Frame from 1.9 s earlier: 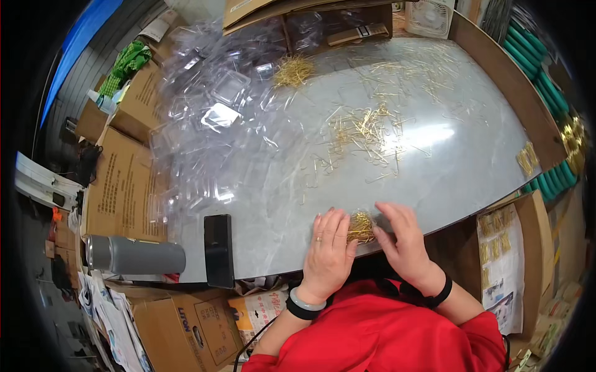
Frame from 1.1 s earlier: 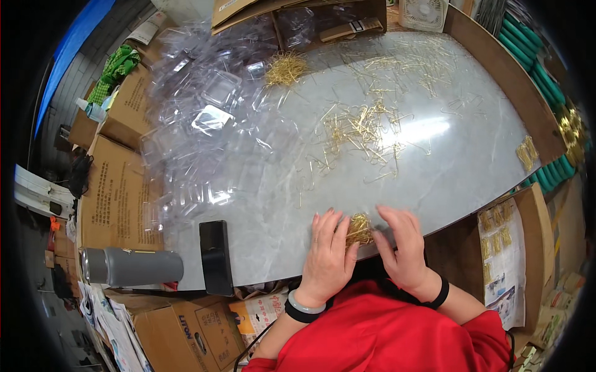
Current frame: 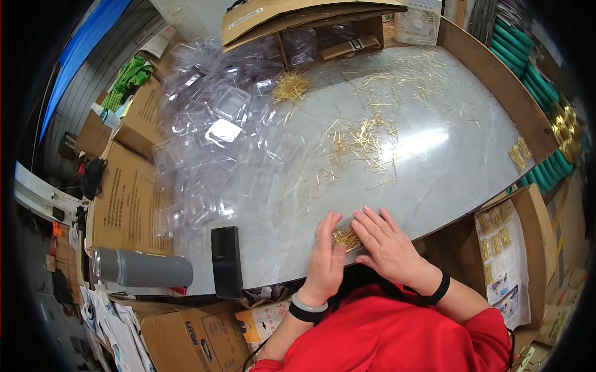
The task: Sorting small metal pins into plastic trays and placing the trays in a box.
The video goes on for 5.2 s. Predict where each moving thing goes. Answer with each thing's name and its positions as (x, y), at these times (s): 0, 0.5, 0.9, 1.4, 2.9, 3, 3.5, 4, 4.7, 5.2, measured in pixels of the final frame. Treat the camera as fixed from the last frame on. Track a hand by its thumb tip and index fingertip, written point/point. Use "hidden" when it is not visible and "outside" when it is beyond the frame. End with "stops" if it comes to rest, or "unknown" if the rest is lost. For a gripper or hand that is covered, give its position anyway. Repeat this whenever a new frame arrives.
clear plastic tray of gold pins: (349, 238) (352, 234) (358, 231) (374, 228) (510, 163) stops
bunch of gold pins: (357, 140) (357, 140) (357, 140) (357, 140) (348, 146) (340, 162) (353, 188) (355, 197) (348, 208) (341, 208)
left hand: (351, 245)/(336, 216) (325, 253)/(319, 215) (348, 243)/(340, 222) (346, 247)/(334, 217) (345, 246)/(338, 227) (341, 250)/(328, 228) (370, 243)/(335, 212) (347, 238)/(322, 210) (360, 232)/(323, 206) (362, 235)/(328, 202)
right hand: (357, 262)/(353, 223) (359, 249)/(354, 222) (365, 246)/(362, 219) (379, 243)/(378, 215) (352, 170)/(342, 140) (342, 189)/(330, 157) (367, 212)/(348, 182) (374, 208)/(363, 179) (374, 214)/(362, 195) (359, 211)/(350, 200)

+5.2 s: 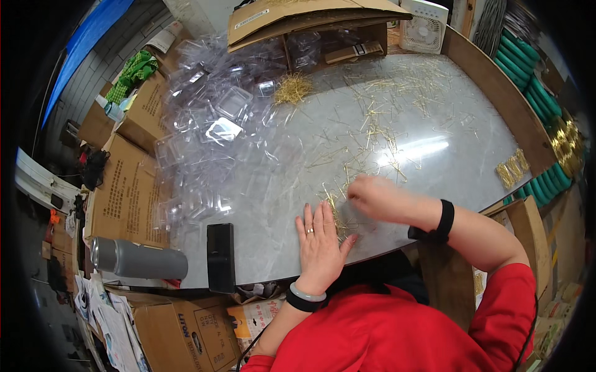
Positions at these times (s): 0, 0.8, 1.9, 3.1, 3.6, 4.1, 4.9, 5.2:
bunch of gold pins: (335, 210) (341, 208) (340, 218) (351, 223) (347, 225) (345, 230) (337, 230) (332, 234)
left hand: (355, 238)/(324, 203) (347, 237)/(333, 207) (338, 233)/(320, 203) (352, 241)/(344, 209) (350, 239)/(343, 214) (348, 241)/(340, 210) (346, 243)/(322, 201) (329, 249)/(310, 218)
right hand: (352, 214)/(344, 203) (365, 229)/(357, 210) (343, 200)/(339, 198) (368, 232)/(358, 215) (362, 225)/(355, 198) (348, 237)/(346, 205) (345, 240)/(342, 223) (340, 248)/(335, 216)

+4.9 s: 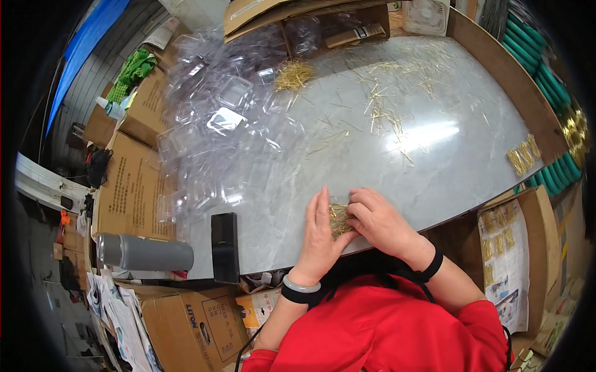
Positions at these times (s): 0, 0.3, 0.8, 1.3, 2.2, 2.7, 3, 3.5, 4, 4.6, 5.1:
bunch of gold pins: (339, 219) (335, 222) (335, 224) (342, 225) (350, 220) (350, 223) (357, 220) (373, 212) (365, 214) (363, 213) (354, 218)
left hand: (351, 231)/(324, 188) (333, 238)/(313, 206) (334, 243)/(320, 206) (339, 237)/(333, 201) (342, 233)/(334, 201) (346, 240)/(336, 196) (350, 234)/(341, 198) (365, 231)/(362, 200) (360, 228)/(358, 204) (360, 228)/(356, 204) (354, 229)/(341, 194)
right hand: (349, 229)/(346, 211) (344, 236)/(338, 204) (350, 237)/(342, 212) (348, 236)/(343, 207) (359, 235)/(349, 203) (360, 233)/(349, 203) (364, 233)/(355, 205) (386, 232)/(386, 190) (383, 238)/(381, 196) (384, 222)/(383, 195) (359, 225)/(355, 191)

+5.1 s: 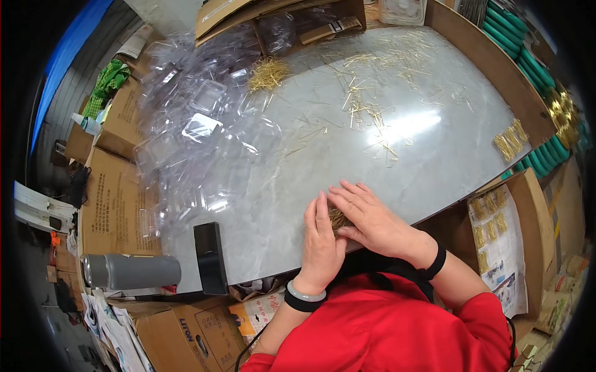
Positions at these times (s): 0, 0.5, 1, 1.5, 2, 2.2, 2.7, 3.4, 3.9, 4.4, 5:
bunch of gold pins: (338, 218) (332, 227) (333, 230) (331, 233) (332, 230) (331, 228) (346, 222) (347, 211) (348, 203) (347, 208) (341, 249)
clear plastic tray: hidden hidden hidden hidden hidden hidden hidden hidden hidden (261, 237) (348, 269)
left hand: (340, 229)/(322, 194) (333, 241)/(307, 202) (320, 246)/(312, 226) (325, 249)/(315, 221) (321, 241)/(323, 220) (320, 243)/(319, 216) (339, 240)/(331, 201) (336, 231)/(321, 198) (233, 196)/(241, 202) (270, 238)/(274, 240) (339, 270)/(340, 275)
right hand: (344, 225)/(337, 190) (346, 233)/(338, 214) (356, 232)/(340, 219) (353, 233)/(338, 221) (352, 232)/(337, 220) (353, 232)/(337, 219) (354, 230)/(340, 207) (353, 232)/(339, 212) (370, 208)/(353, 193) (370, 212)/(354, 197) (363, 254)/(347, 239)

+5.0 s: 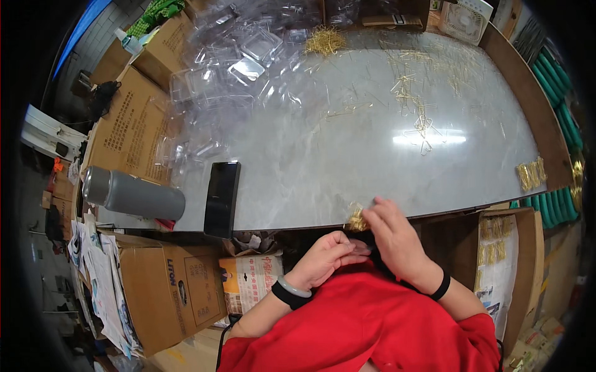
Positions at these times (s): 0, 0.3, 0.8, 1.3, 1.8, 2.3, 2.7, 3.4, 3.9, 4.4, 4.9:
bunch of gold pins: (359, 220) (354, 247) (365, 183) (367, 195) (367, 196) (356, 197) (361, 199) (356, 195) (356, 200) (354, 201) (360, 201)
clear plastic tray: (359, 245) (352, 241) (362, 180) (368, 194) (369, 192) (355, 195) (354, 201) (352, 199) (355, 202) stops
left hand: (349, 243)/(349, 248) (348, 246)/(348, 251) (360, 195)/(342, 169) (358, 209)/(354, 180) (358, 208)/(355, 175) (359, 213)/(335, 166) (360, 215)/(336, 167) (357, 217)/(336, 170) (338, 201)/(336, 196) (342, 210)/(336, 211) (352, 198)/(345, 193)
right hand: (378, 231)/(368, 212) (373, 249)/(363, 232) (381, 185)/(371, 173) (385, 208)/(389, 174) (383, 199)/(383, 184) (346, 202)/(359, 174) (354, 202)/(360, 184) (355, 200)/(361, 192) (363, 196)/(362, 187) (363, 197)/(361, 188) (365, 195)/(364, 183)

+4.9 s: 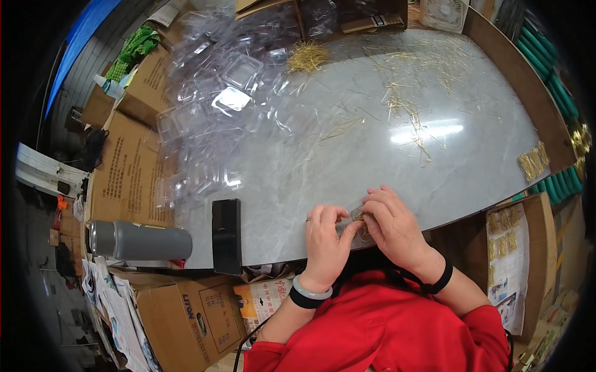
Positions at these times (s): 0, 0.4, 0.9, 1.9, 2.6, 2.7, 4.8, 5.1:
bunch of gold pins: (363, 223) (362, 221) (375, 218) (368, 221) (380, 217) (379, 218) (303, 201) (303, 201)
clear plastic tray: (360, 225) (362, 224) (377, 219) (369, 223) (381, 218) (380, 218) (303, 201) (303, 201)
small bunch of gold pins: (408, 112) (408, 112) (408, 112) (408, 112) (408, 112) (408, 112) (377, 190) (388, 189)
left hand: (355, 221)/(347, 217) (353, 224)/(351, 218) (361, 222)/(353, 214) (338, 224)/(335, 202) (366, 227)/(364, 203) (367, 228)/(365, 205) (372, 223)/(356, 190) (366, 222)/(349, 188)
right hand: (367, 217)/(364, 206) (368, 218)/(365, 208) (388, 206)/(380, 192) (368, 244)/(361, 209) (385, 229)/(383, 199) (386, 228)/(384, 201) (394, 198)/(377, 184) (401, 210)/(411, 177)

